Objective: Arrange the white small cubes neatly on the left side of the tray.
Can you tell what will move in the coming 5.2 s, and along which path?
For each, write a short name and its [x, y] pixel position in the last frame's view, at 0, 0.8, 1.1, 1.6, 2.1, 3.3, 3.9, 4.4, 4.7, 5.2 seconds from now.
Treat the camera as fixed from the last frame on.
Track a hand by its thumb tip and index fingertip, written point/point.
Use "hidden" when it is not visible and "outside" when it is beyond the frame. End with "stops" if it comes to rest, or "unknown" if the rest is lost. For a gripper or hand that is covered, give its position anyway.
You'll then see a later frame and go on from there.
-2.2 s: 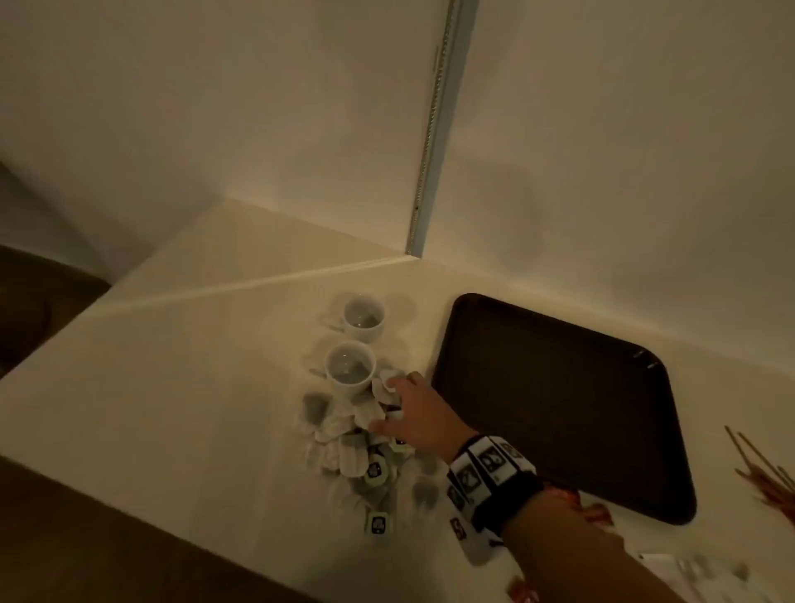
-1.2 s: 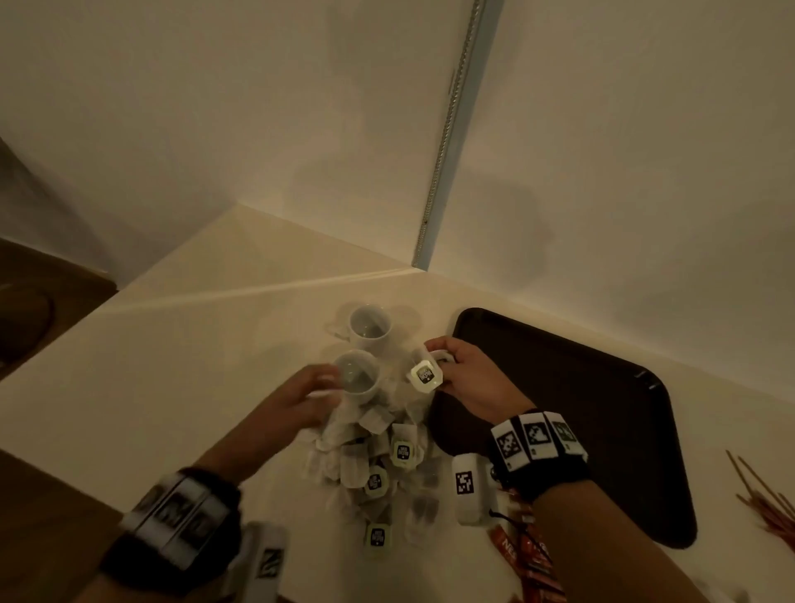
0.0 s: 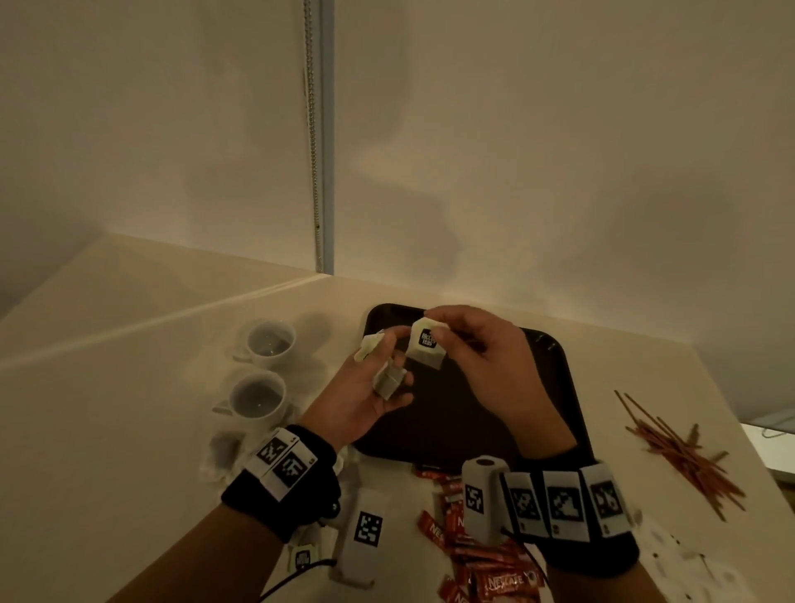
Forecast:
white tea bag with dark label: [426, 342] [444, 337] [426, 311] [387, 331] [387, 314] hidden [388, 312] stops
white tea bag with dark label: hidden [411, 339] [367, 327] [326, 320] [319, 322] [377, 270] [405, 319] stops
white tea bag with dark label: hidden hidden hidden hidden hidden [353, 282] [334, 291] [334, 296] [348, 291] [368, 263]
left hand: [395, 327]/[411, 329] [449, 358]/[448, 330] [363, 319]/[381, 312] [322, 320]/[344, 310] [305, 311]/[333, 315] [382, 285]/[380, 277] [333, 289]/[341, 284] [323, 291]/[336, 289] [337, 293]/[350, 287] [382, 282]/[382, 269]
right hand: [436, 330]/[428, 315] [449, 319]/[439, 310] [440, 298]/[434, 293] [393, 322]/[394, 320] [398, 303]/[393, 304] [379, 258]/[375, 254] [409, 312]/[410, 310] [413, 307]/[412, 308] [378, 264]/[376, 270] [367, 250]/[365, 243]

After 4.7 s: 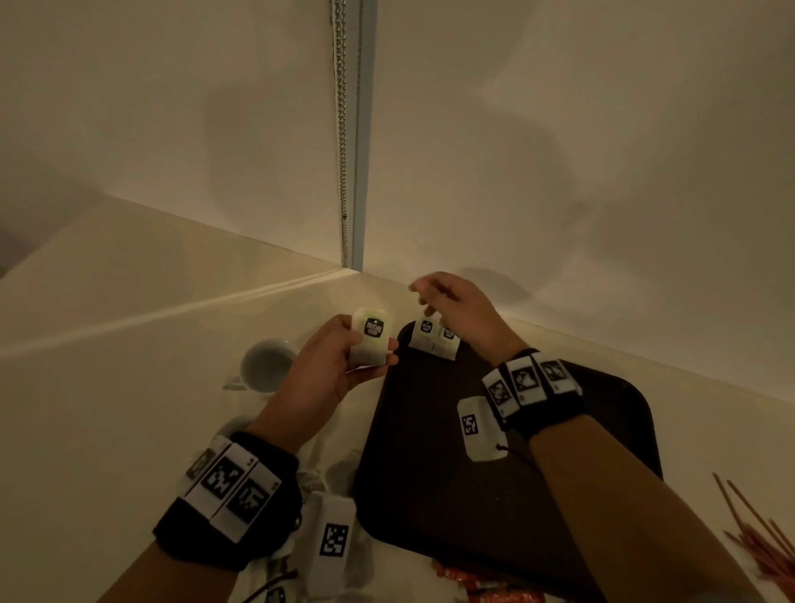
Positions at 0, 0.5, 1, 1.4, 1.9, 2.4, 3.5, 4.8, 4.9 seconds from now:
white tea bag with dark label: [370, 337] [403, 313] [469, 332] [470, 360] [471, 345] [469, 354] stops
white tea bag with dark label: hidden hidden hidden hidden hidden hidden hidden [355, 497] [367, 472]
left hand: [357, 332]/[374, 327] [420, 338]/[423, 316] [379, 396]/[384, 386] [264, 514]/[273, 498] [190, 588]/[208, 576] outside [317, 483]/[344, 466] [350, 408]/[399, 445] [359, 434]/[388, 435]
right hand: [418, 286]/[414, 290] [403, 294]/[401, 281] [471, 326]/[470, 321] [475, 349]/[478, 346] [481, 334]/[481, 331] [331, 533]/[324, 470] [304, 543]/[304, 471] [367, 463]/[335, 485] [391, 414]/[352, 439]

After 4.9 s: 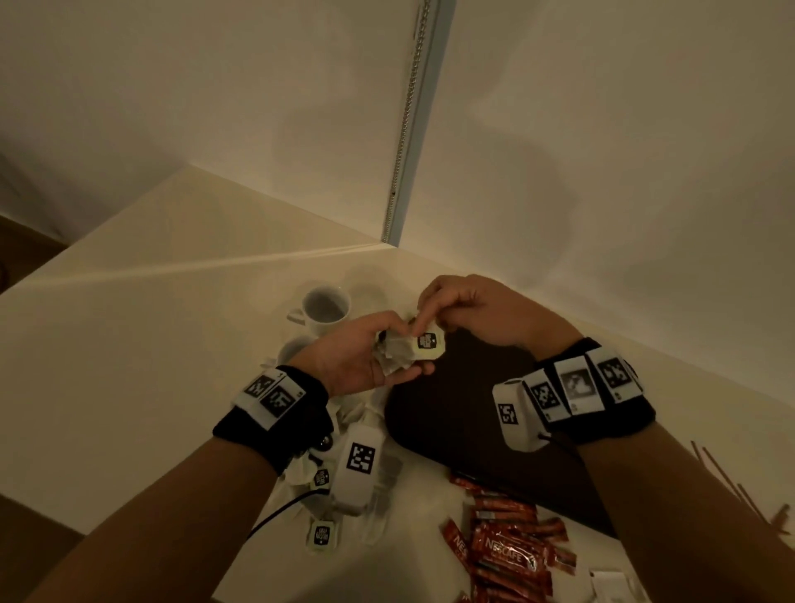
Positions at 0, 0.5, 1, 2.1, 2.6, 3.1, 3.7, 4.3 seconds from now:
white tea bag with dark label: [422, 343] [453, 298] [454, 292] [455, 328] [444, 310] [454, 295] stops
white tea bag with dark label: hidden hidden hidden [398, 298] [384, 294] [405, 282] [450, 264] [467, 329]
left hand: [414, 327]/[433, 333] [430, 294]/[435, 288] [469, 318]/[473, 293] [395, 290]/[409, 281] [383, 280]/[394, 275] [404, 271]/[409, 273] [457, 282]/[463, 266] [422, 276]/[429, 277]
right hand: [437, 317]/[411, 324] [451, 277]/[438, 268] [447, 271]/[455, 264] [464, 318]/[464, 313] [457, 300]/[455, 300] [425, 257]/[420, 259] [450, 243]/[453, 235] [478, 317]/[477, 313]

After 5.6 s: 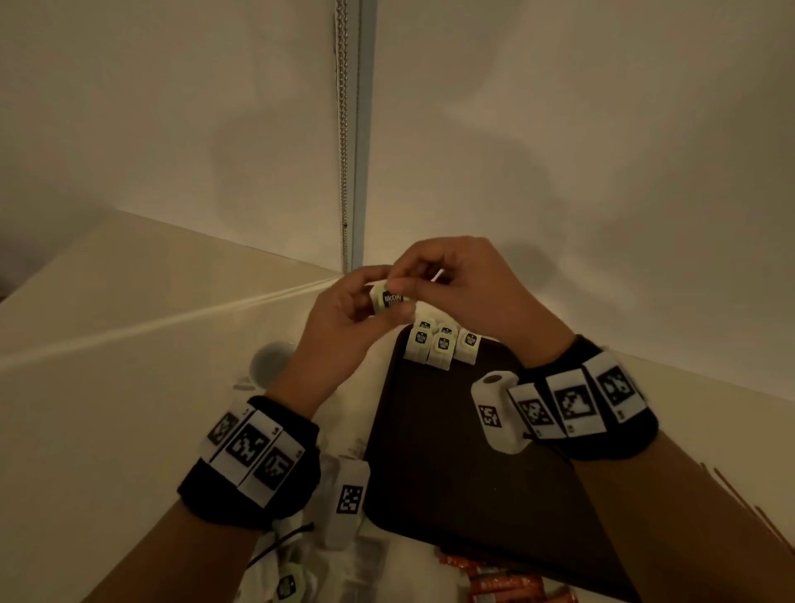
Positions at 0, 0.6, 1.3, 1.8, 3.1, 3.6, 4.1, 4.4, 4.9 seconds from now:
white tea bag with dark label: [390, 300] [427, 294] [439, 299] [441, 306] hidden [461, 369] stops
left hand: [412, 312]/[406, 279] [436, 314]/[424, 273] [436, 315]/[433, 291] [453, 335]/[457, 311] [188, 595]/[205, 579] outside outside/[202, 594] [257, 473]/[294, 467] [329, 384]/[386, 396]
right hand: [387, 283]/[387, 281] [434, 269]/[433, 270] [464, 279]/[455, 274] [463, 285]/[452, 276] [417, 359]/[420, 349] [336, 533]/[337, 459] [328, 542]/[322, 493] [272, 539]/[282, 489] [331, 483]/[344, 409]

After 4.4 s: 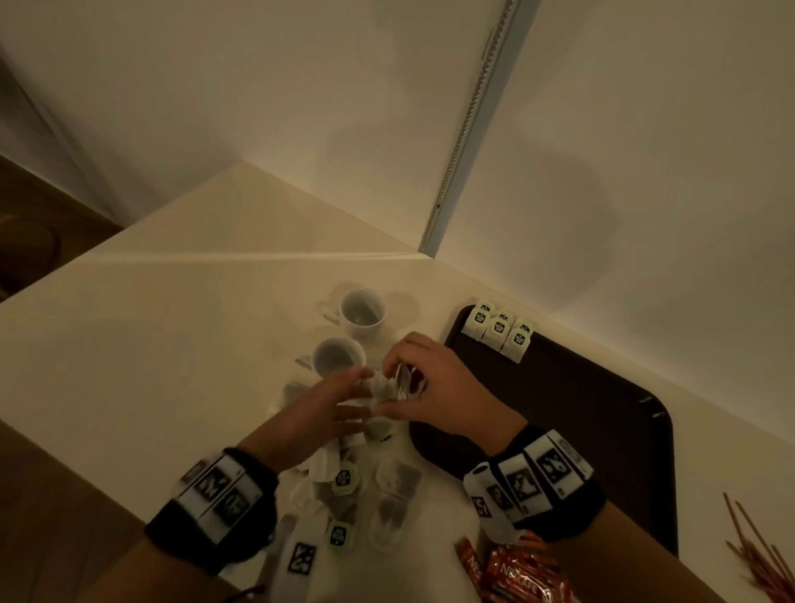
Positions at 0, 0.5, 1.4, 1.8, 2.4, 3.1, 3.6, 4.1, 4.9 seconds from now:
white tea bag with dark label: hidden [438, 352] [496, 330] [517, 322] [509, 306] [483, 351] [475, 330] [478, 328] [484, 323]
white tea bag with dark label: hidden hidden [448, 330] [454, 313] [463, 307] [423, 317] [418, 303] [445, 302] [481, 266]
left hand: [366, 360]/[380, 375] [427, 313]/[471, 332] [482, 335]/[486, 327] [496, 310]/[496, 310] [506, 325]/[508, 308] [430, 297]/[448, 304] [394, 254]/[441, 295] [422, 253]/[473, 291] [501, 281]/[497, 268]
right hand: [370, 411]/[383, 378] [428, 376]/[440, 330] [508, 318]/[499, 312] [506, 297]/[500, 283] [515, 284]/[509, 276] [494, 343]/[492, 338] [482, 322]/[484, 322] [445, 299]/[451, 281] [484, 255]/[486, 250]

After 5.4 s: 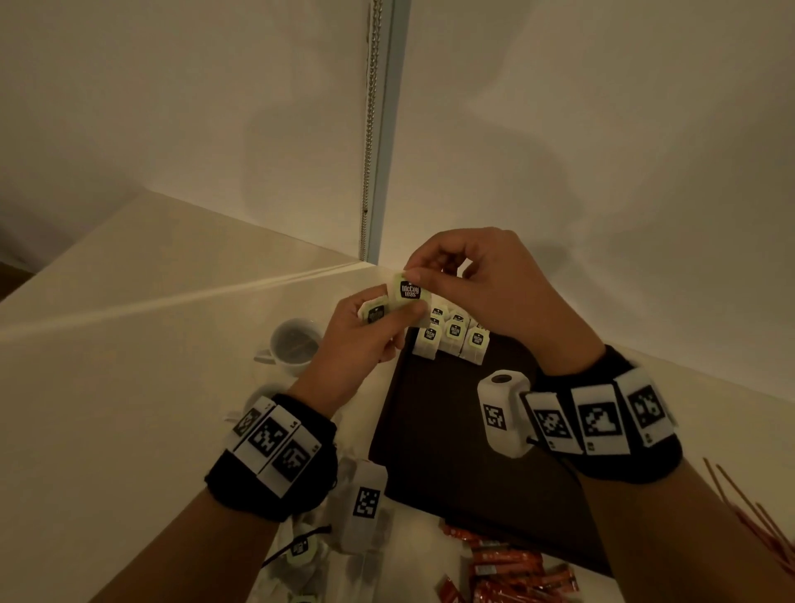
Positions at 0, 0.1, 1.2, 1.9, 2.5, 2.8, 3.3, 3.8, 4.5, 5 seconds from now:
white tea bag with dark label: [409, 298] [413, 296] [450, 352] stops
white tea bag with dark label: [374, 312] [375, 312] [356, 332] [396, 302] [412, 285] [424, 278] [483, 346] [476, 360] stops
left hand: [426, 311]/[425, 304] [415, 321]/[423, 309] [333, 282]/[385, 304] [416, 293]/[423, 292] [436, 304]/[435, 278] [432, 302]/[437, 284] [378, 387]/[380, 366] [213, 511]/[227, 500] [191, 554]/[208, 540] outside/[169, 588]
right hand: [406, 272]/[405, 271] [412, 269]/[409, 267] [460, 337]/[459, 337] [395, 281]/[392, 282] [413, 256]/[409, 256] [433, 246]/[429, 251] [486, 327]/[483, 330] [486, 346]/[482, 345] [334, 455]/[330, 400] [332, 475]/[324, 433]

